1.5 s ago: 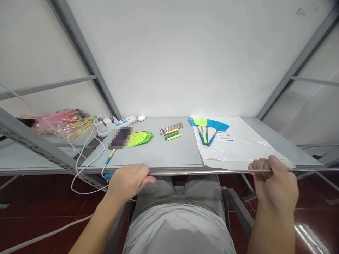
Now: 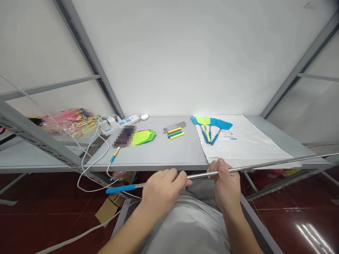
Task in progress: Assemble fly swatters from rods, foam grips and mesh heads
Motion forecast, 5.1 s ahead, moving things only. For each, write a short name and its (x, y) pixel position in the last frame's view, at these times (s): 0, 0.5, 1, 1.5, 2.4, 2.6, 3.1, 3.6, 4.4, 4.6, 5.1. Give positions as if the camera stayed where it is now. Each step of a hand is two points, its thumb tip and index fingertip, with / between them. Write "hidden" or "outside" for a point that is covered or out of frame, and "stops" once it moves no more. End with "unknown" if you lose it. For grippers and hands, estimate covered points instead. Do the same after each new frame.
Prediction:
blue telescopic fly swatter: (241, 169) (223, 170) (229, 169) (228, 171) (238, 163) (239, 163) (230, 164) (229, 165) (211, 167) (206, 165) (196, 157)
left hand: (188, 180)/(180, 182) (163, 176)/(156, 176) (157, 169)/(151, 171) (171, 175)/(162, 176) (166, 174)/(166, 182) (158, 171)/(160, 181) (149, 164)/(152, 176) (157, 167)/(156, 179) (155, 163)/(154, 176) (148, 162)/(148, 174) (137, 158)/(139, 169)
right hand: (220, 160)/(218, 179) (245, 156)/(243, 177) (268, 158)/(268, 176) (212, 162)/(212, 178) (213, 160)/(217, 177) (226, 157)/(232, 174) (224, 157)/(228, 172) (206, 160)/(210, 175) (217, 156)/(217, 172) (219, 155)/(220, 171) (237, 154)/(235, 165)

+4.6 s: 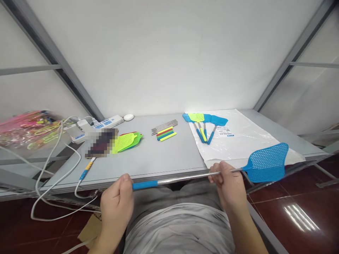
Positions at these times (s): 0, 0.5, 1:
blue telescopic fly swatter: (206, 175) (192, 165) (177, 171)
left hand: (128, 179)/(129, 196) (113, 175)/(116, 189) (129, 179)/(129, 188)
right hand: (222, 161)/(224, 180) (244, 158)/(243, 172) (207, 169)/(208, 181)

